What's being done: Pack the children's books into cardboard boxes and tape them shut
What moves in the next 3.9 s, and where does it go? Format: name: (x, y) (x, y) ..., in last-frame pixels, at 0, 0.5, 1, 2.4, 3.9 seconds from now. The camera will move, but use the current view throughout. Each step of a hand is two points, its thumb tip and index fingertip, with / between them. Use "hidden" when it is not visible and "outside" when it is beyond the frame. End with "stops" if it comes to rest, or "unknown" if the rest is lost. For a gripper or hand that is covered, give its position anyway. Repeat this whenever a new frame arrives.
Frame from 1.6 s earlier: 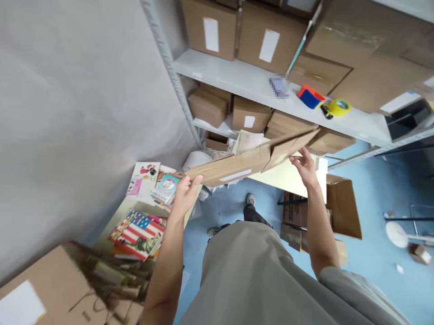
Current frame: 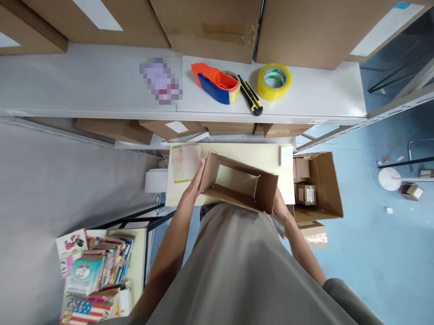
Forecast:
right hand: (271, 183)/(269, 171) (272, 176)/(264, 161) (277, 175)/(263, 166) (268, 188)/(265, 183) (265, 179)/(263, 174)

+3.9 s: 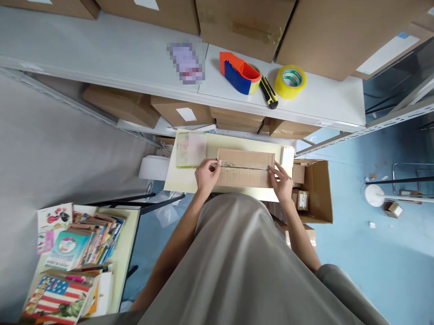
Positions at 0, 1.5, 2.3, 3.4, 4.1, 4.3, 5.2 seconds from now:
orange and blue tape dispenser: (240, 74) (235, 73) (235, 141) (235, 161) (241, 164) (241, 165) (231, 164)
left hand: (219, 161)/(219, 164) (225, 101)/(225, 89) (227, 162)/(227, 161) (203, 160)/(206, 162) (197, 165)/(202, 170) (202, 165)/(207, 170) (224, 174)/(211, 150)
right hand: (270, 170)/(267, 167) (236, 85)/(240, 76) (230, 156)/(236, 150) (228, 162)/(247, 162) (229, 166)/(252, 164) (229, 168)/(254, 166) (218, 165)/(243, 166)

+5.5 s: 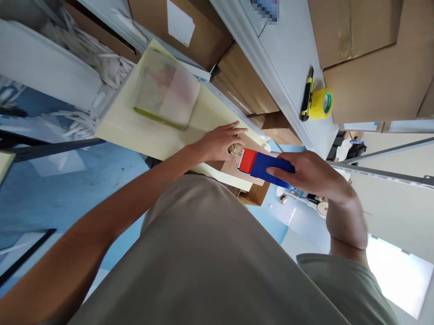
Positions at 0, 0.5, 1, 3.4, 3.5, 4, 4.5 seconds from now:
small brown cardboard box with white label: (237, 158) (235, 161) (240, 161) (233, 161) (234, 160) (229, 157) (231, 149)
orange and blue tape dispenser: (264, 167) (268, 163) (306, 174) (282, 183) (280, 181) (258, 173) (252, 166)
left hand: (237, 160)/(244, 148) (236, 159)/(236, 150) (236, 161)/(234, 148) (229, 174)/(235, 152) (230, 174)/(234, 151) (217, 175)/(235, 154) (233, 170)/(237, 142)
right hand: (265, 168)/(278, 174) (261, 161)/(277, 170) (304, 176)/(310, 184) (282, 179)/(278, 178) (279, 179)/(276, 177) (259, 177)/(261, 178) (252, 170)/(252, 170)

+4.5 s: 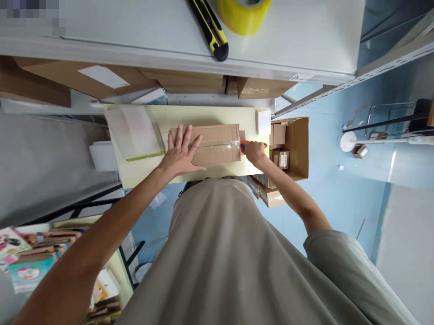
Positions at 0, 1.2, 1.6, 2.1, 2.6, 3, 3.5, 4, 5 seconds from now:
small brown cardboard box with white label: (209, 144) (200, 148) (213, 146) (213, 147) (215, 129) (206, 140) (199, 133) (201, 137) (198, 145)
orange and blue tape dispenser: (246, 146) outside stops
left hand: (211, 168)/(203, 136) (160, 127)/(153, 111) (201, 150)/(187, 148) (184, 144)/(183, 157) (183, 153)/(174, 145) (179, 161)/(178, 157) (155, 129)/(167, 135) (154, 137)/(169, 141) (189, 172)/(188, 172)
right hand: (246, 152)/(249, 151) (203, 93)/(212, 63) (223, 143)/(245, 137) (243, 140)/(241, 139) (253, 151)/(252, 142) (239, 152)/(236, 149) (237, 144)/(238, 135) (235, 151)/(232, 147) (225, 127)/(219, 113)

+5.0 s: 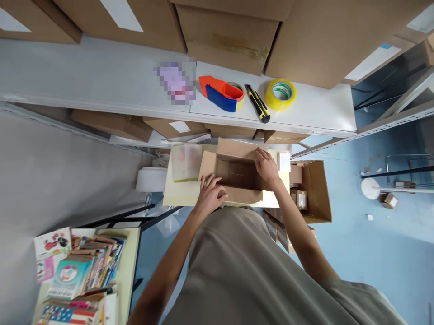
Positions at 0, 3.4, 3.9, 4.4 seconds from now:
left hand: (225, 194)/(224, 194) (179, 157)/(181, 160) (184, 155)/(191, 162) (184, 160)/(189, 159)
right hand: (257, 161)/(253, 151) (187, 170)/(182, 170) (201, 164)/(199, 163) (190, 161)/(191, 161)

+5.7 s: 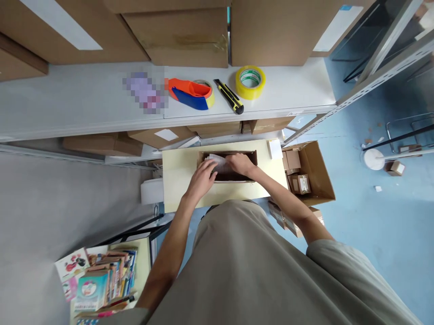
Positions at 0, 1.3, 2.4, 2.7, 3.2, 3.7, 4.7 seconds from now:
green-edged children's books in translucent wrap: (220, 164) (230, 169) hidden hidden hidden hidden hidden
left hand: (215, 171)/(219, 164) (225, 195)/(219, 176) (205, 171)/(207, 164) (203, 173)/(207, 165) (204, 172)/(206, 165) (204, 171)/(205, 165) (204, 175)/(207, 169)
right hand: (230, 162)/(227, 163) (252, 156)/(253, 150) (245, 170)/(242, 164) (246, 171)/(242, 165) (247, 170)/(242, 164) (246, 169)/(243, 164) (249, 168)/(247, 162)

